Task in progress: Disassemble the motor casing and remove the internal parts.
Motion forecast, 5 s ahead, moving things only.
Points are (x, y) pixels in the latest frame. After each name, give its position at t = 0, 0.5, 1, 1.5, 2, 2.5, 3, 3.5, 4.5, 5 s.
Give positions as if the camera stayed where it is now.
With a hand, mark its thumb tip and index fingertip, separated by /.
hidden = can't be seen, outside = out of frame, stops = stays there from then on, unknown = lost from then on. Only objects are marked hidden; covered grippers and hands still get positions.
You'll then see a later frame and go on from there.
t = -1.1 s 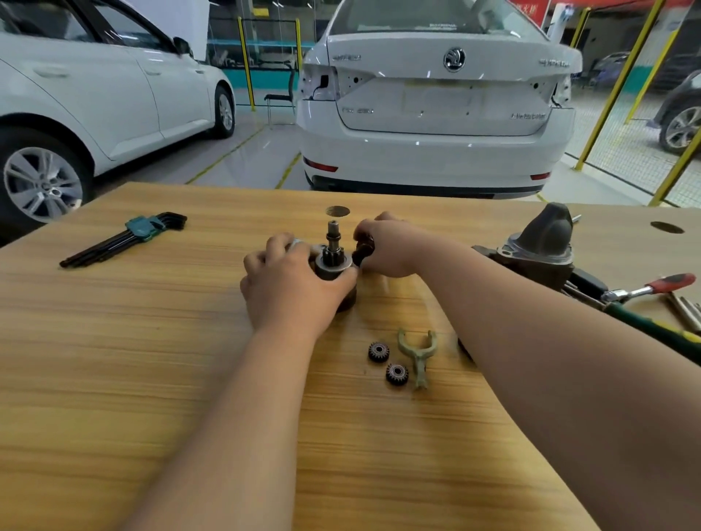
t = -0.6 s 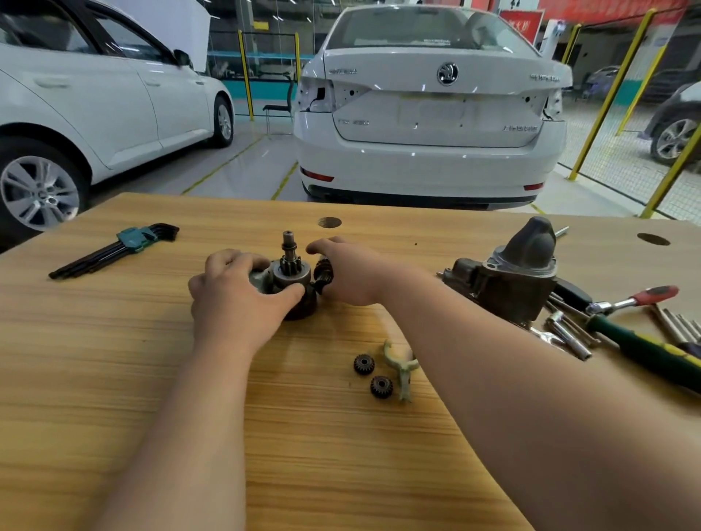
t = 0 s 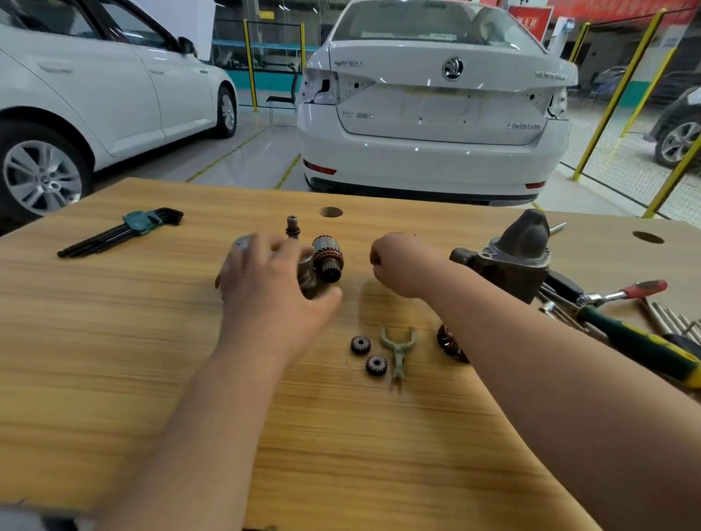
small black gear: (360, 345) (328, 332) (295, 319) (307, 317) hidden hidden hidden (303, 318) hidden hidden
small black gear: (377, 366) (325, 332) (308, 320) (307, 326) (308, 324) (306, 326) (305, 327) (304, 329) hidden hidden
beige plastic fork lever: (399, 350) (399, 350) (399, 350) (365, 320) (342, 314) (342, 314) (342, 314) (342, 314) hidden hidden
round black brush holder: (451, 342) (451, 342) (451, 342) (451, 342) (451, 342) (364, 340) (314, 334) (243, 337) (229, 351) (229, 351)
grey starter nose housing: (513, 258) (513, 258) (513, 258) (513, 258) (513, 258) (513, 258) (499, 261) (379, 322) (334, 313) (334, 313)
long silver combination wrench: hidden (569, 371) (569, 371) (569, 371) (569, 371) (569, 371) (569, 371) (569, 371) (498, 302) (513, 300)
medium silver combination wrench: hidden hidden (505, 339) (505, 339) (505, 339) (505, 339) (505, 339) (505, 339) (469, 296) (476, 285)
short silver combination wrench: hidden hidden (485, 349) (485, 349) (485, 349) (485, 349) (485, 349) (466, 319) (451, 294) (467, 278)
left hand: (342, 288)/(311, 243) (347, 338)/(331, 297) (315, 320)/(302, 299) (320, 325)/(299, 302) (329, 315)/(314, 297) (402, 366)/(365, 288) (339, 339)/(326, 289) (261, 336)/(246, 295) (525, 332)/(514, 309) (492, 319)/(489, 313)
right hand: (381, 265)/(377, 262) (375, 302)/(361, 288) (320, 316)/(322, 299) (367, 316)/(371, 314) (438, 274)/(437, 275) (394, 303)/(393, 284) (483, 237)/(525, 215) (358, 305)/(399, 242) (556, 321)/(554, 319) (580, 282)/(567, 287)

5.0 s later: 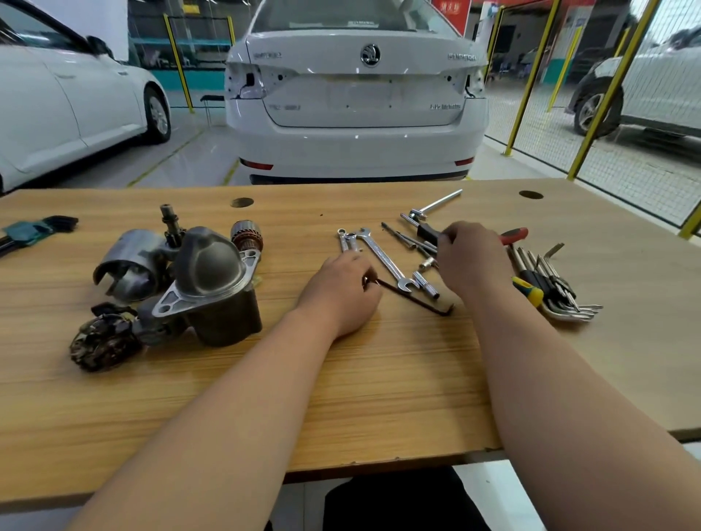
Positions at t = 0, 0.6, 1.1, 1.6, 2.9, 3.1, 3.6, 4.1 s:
round black brush holder: (105, 342) (105, 342) (105, 342) (105, 342) (105, 342) (105, 342) (105, 342) (126, 330)
grey starter nose housing: (209, 291) (209, 291) (209, 291) (209, 291) (209, 291) (209, 291) (203, 273) (236, 282)
medium silver combination wrench: (356, 250) (361, 252) (358, 252) (354, 252) (402, 287) stops
short silver combination wrench: (344, 244) (349, 244) (347, 250) (343, 249) (371, 269) (376, 273) stops
long dark through bolt: (398, 234) (398, 234) (389, 222) (367, 237) (319, 272) (299, 274) hidden hidden
long dark through bolt: (410, 241) (400, 228) (392, 218) (371, 232) (335, 277) (312, 286) hidden hidden
left hand: (374, 278)/(375, 274) (377, 271)/(378, 257) (368, 271)/(368, 262) (366, 271)/(359, 263) (323, 265)/(337, 277) (298, 269)/(313, 268) (251, 294)/(250, 267) (186, 332)/(114, 274)
right hand: (446, 236)/(441, 242) (414, 223)/(416, 228) (398, 226)/(403, 230) (376, 246)/(376, 251) (339, 265)/(334, 260) (307, 281)/(306, 275) (277, 272)/(283, 275) (273, 301)/(268, 293)

